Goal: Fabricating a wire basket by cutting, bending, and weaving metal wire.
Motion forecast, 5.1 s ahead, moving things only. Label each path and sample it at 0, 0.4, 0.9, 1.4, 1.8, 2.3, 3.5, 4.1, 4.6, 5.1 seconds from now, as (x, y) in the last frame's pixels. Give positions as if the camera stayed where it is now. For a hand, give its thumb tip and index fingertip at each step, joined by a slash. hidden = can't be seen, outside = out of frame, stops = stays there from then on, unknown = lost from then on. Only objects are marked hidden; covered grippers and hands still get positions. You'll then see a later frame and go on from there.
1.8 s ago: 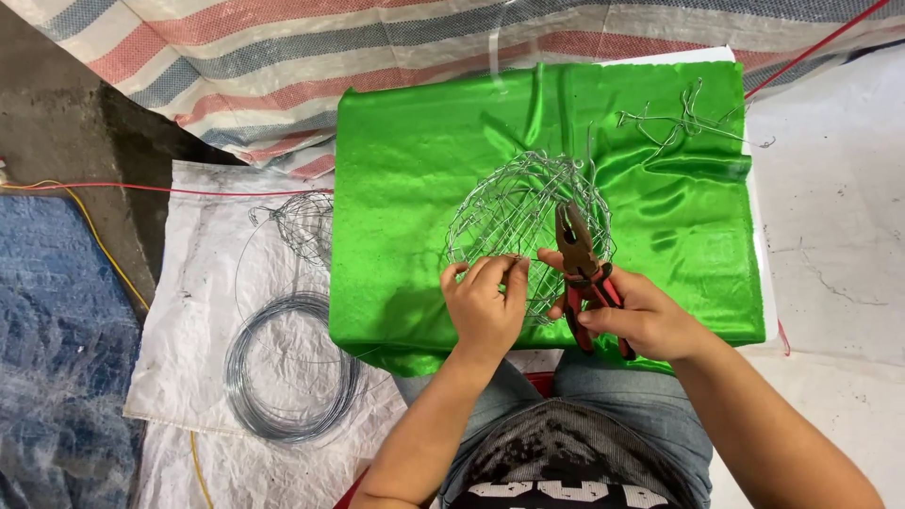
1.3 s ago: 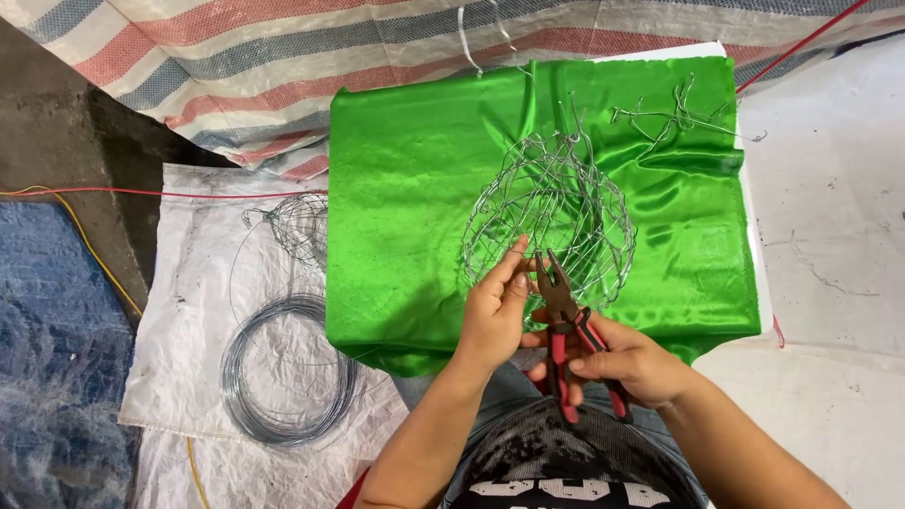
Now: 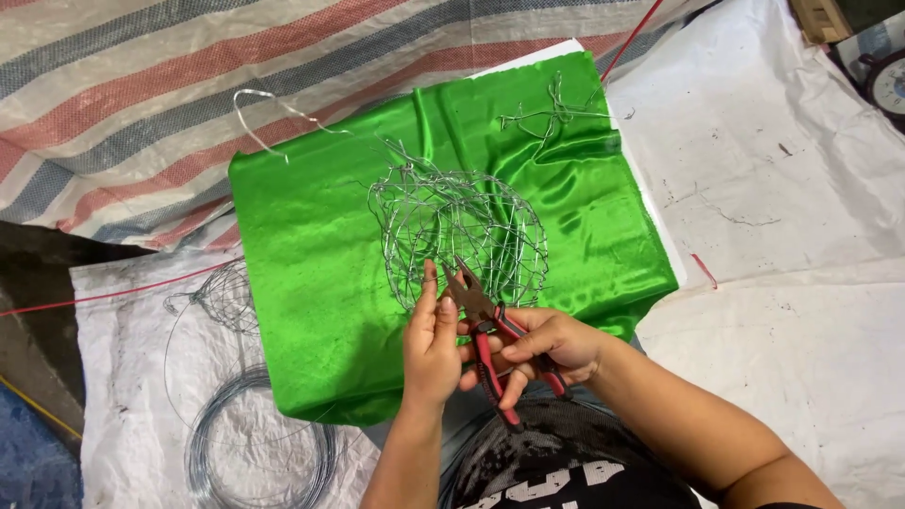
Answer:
large woven wire basket: (460, 238) (458, 243) (448, 236) (445, 241) (440, 245) (442, 242) (440, 249) stops
red and black pliers: (491, 331) (502, 328) (515, 326) (514, 324) (515, 323) (510, 317) (517, 322) (520, 307) (519, 319) (519, 309)
left hand: (452, 301)/(432, 261) (457, 304)/(432, 263) (484, 287)/(441, 248) (471, 296)/(427, 257) (481, 299)/(446, 262) (482, 296)/(461, 273) (459, 282)/(466, 281) (460, 283)/(473, 290) stops
right hand: (512, 356)/(466, 331) (509, 342)/(488, 334) (510, 348)/(512, 347) (525, 341)/(506, 333) (517, 337)/(502, 343) (509, 331)/(513, 343) (506, 348)/(499, 330) (523, 338)/(523, 311) (527, 343)/(519, 331) (524, 338)/(517, 318)

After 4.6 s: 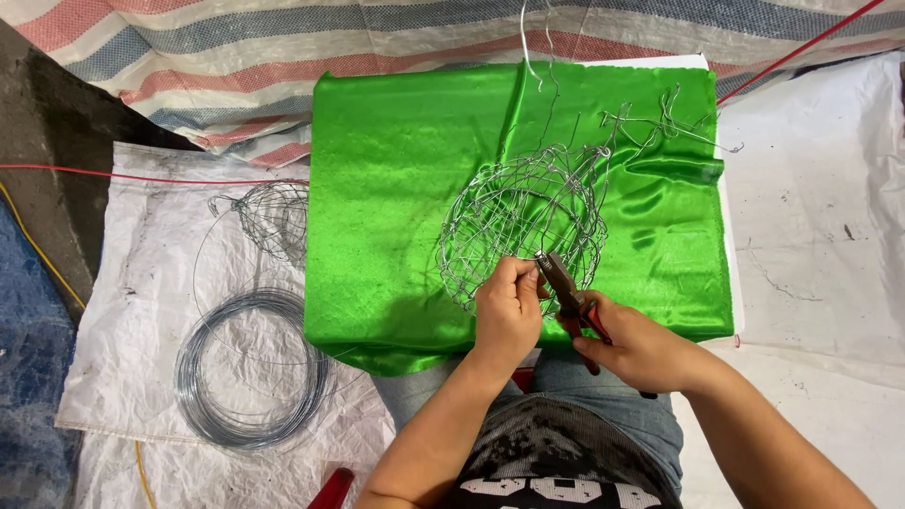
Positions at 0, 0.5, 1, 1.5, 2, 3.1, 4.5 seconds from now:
large woven wire basket: (525, 229) (524, 228) (526, 229) (527, 228) (532, 231) (533, 218) (544, 212)
red and black pliers: (574, 315) (576, 305) (585, 300) (586, 299) (592, 302) (559, 329) (543, 329)
left hand: (534, 264)/(543, 274) (533, 264)/(542, 275) (533, 266)/(541, 277) (534, 264)/(542, 278) (540, 272)/(543, 274) (524, 251)/(518, 240) (544, 219)/(524, 214)
right hand: (578, 341)/(569, 327) (574, 334)/(570, 313) (598, 336)/(589, 300) (588, 324)/(586, 292) (599, 330)/(593, 301) (564, 356)/(537, 324) (542, 347)/(517, 325)

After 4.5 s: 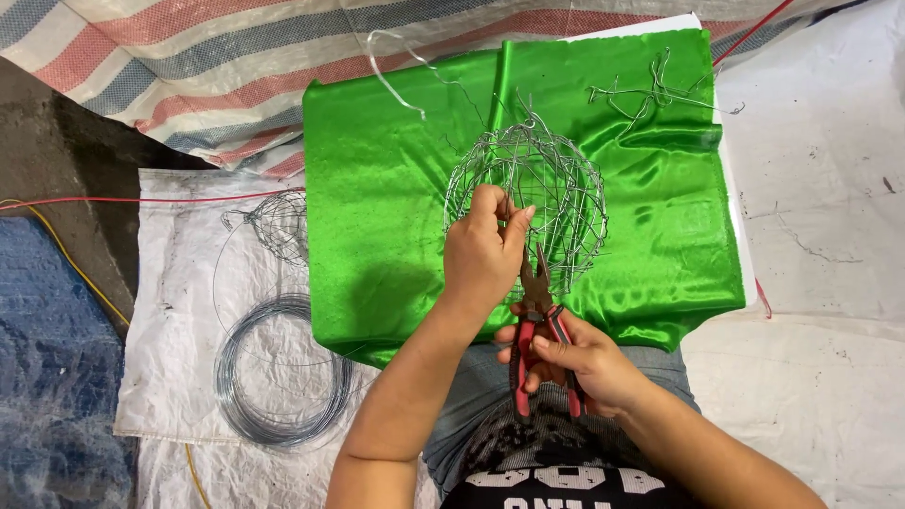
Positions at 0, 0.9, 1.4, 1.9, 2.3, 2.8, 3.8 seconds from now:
red and black pliers: (540, 322) (548, 308) (558, 317) (570, 319) (550, 323) (535, 312) (534, 307)
left hand: (528, 211)/(506, 209) (547, 225)/(521, 209) (548, 217)/(535, 215) (545, 214)/(538, 230) (541, 209)/(528, 231) (538, 206)/(523, 236) (535, 204)/(528, 229)
right hand: (539, 341)/(515, 320) (542, 318)/(530, 305) (550, 333)/(537, 309) (571, 338)/(544, 304) (549, 346)/(529, 315) (521, 330)/(511, 301) (512, 335)/(518, 287)

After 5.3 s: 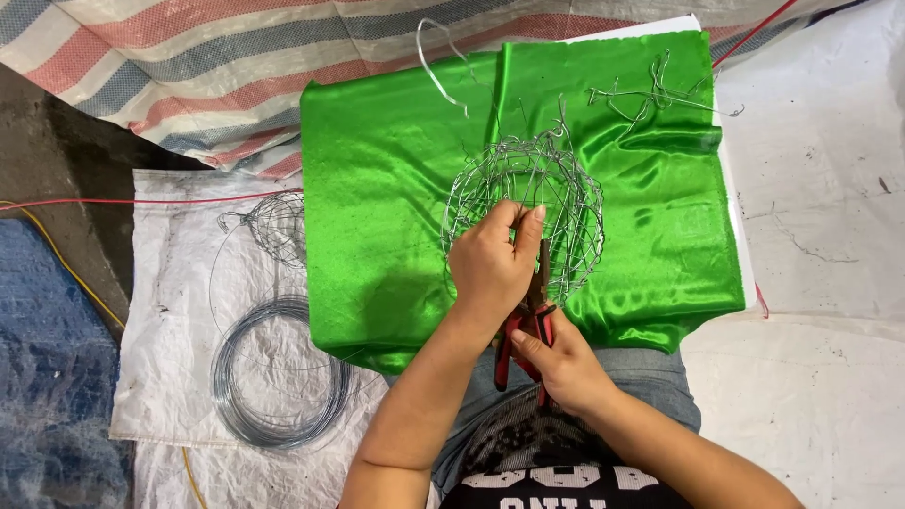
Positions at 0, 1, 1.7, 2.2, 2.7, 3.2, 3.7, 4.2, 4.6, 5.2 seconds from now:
red and black pliers: (534, 314) (539, 315) (541, 312) (541, 312) (544, 308) (544, 307) (543, 310) (541, 310) (543, 312) (563, 332)
left hand: (538, 211)/(526, 228) (557, 217)/(540, 232) (554, 216)/(538, 233) (555, 213)/(540, 238) (543, 207)/(533, 229) (559, 214)/(540, 238) (561, 213)/(542, 238) (563, 212)/(543, 241) (563, 213)/(541, 248) (534, 207)/(530, 232)
right hand: (522, 340)/(519, 311) (511, 329)/(509, 303) (516, 324)/(517, 297) (520, 330)/(517, 310) (520, 325)/(520, 305) (527, 324)/(528, 293) (523, 331)/(524, 300) (520, 327)/(522, 296) (522, 326)/(519, 301) (554, 360)/(539, 325)

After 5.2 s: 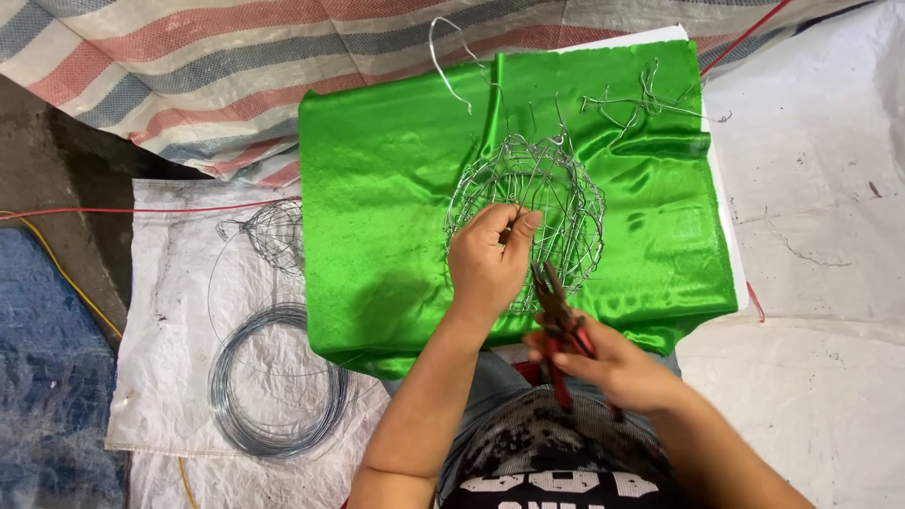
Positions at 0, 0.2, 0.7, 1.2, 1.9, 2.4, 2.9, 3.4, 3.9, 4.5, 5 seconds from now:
large woven wire basket: (525, 219) (519, 219) (512, 224) (513, 223) (508, 236) (493, 232) (473, 206) (449, 211) (480, 252) (540, 204) (534, 197)
red and black pliers: (563, 329) (637, 294) (625, 229) (615, 267) stops
left hand: (533, 205)/(529, 229) (527, 223)/(528, 217) (523, 238)/(533, 235) (533, 250)/(538, 247) (511, 276)/(494, 255) (554, 228)/(531, 136) (452, 146)/(442, 144) (347, 129)/(342, 120) (518, 177)/(496, 168) (409, 261)/(390, 205) (443, 252)/(427, 215)
right hand: (554, 358)/(539, 323) (627, 325)/(614, 302) (618, 248)/(629, 204) (533, 230)/(537, 205) (598, 221)/(601, 206) (524, 208)/(522, 151) (576, 197)/(604, 137) (550, 250)/(587, 180) (456, 279)/(489, 137) (666, 88)/(662, 64) (658, 140)/(676, 32)

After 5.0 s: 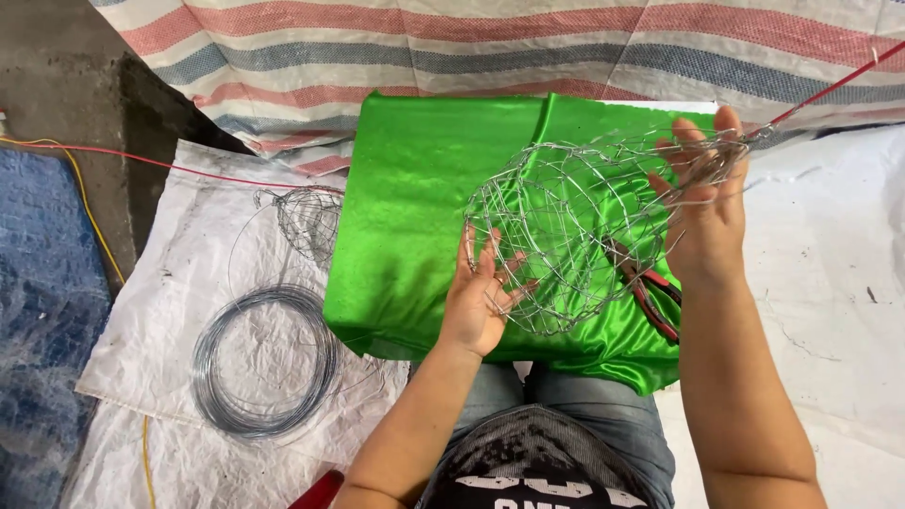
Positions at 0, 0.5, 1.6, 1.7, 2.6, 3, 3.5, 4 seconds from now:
large woven wire basket: (580, 223) (566, 210) (584, 220) (586, 231) stops
left hand: (484, 257)/(470, 224) (474, 245)/(455, 218) (525, 278)/(457, 218) (538, 287)/(484, 213) (516, 291)/(510, 260) (569, 331)/(512, 271) (579, 325)/(527, 274) (593, 333)/(527, 250)
right hand: (708, 190)/(727, 112) (621, 229)/(662, 179) (670, 225)/(700, 177) (660, 229)/(674, 181) (654, 223)/(660, 179) (654, 225)/(669, 182) (657, 230)/(673, 190) (662, 238)/(686, 193)

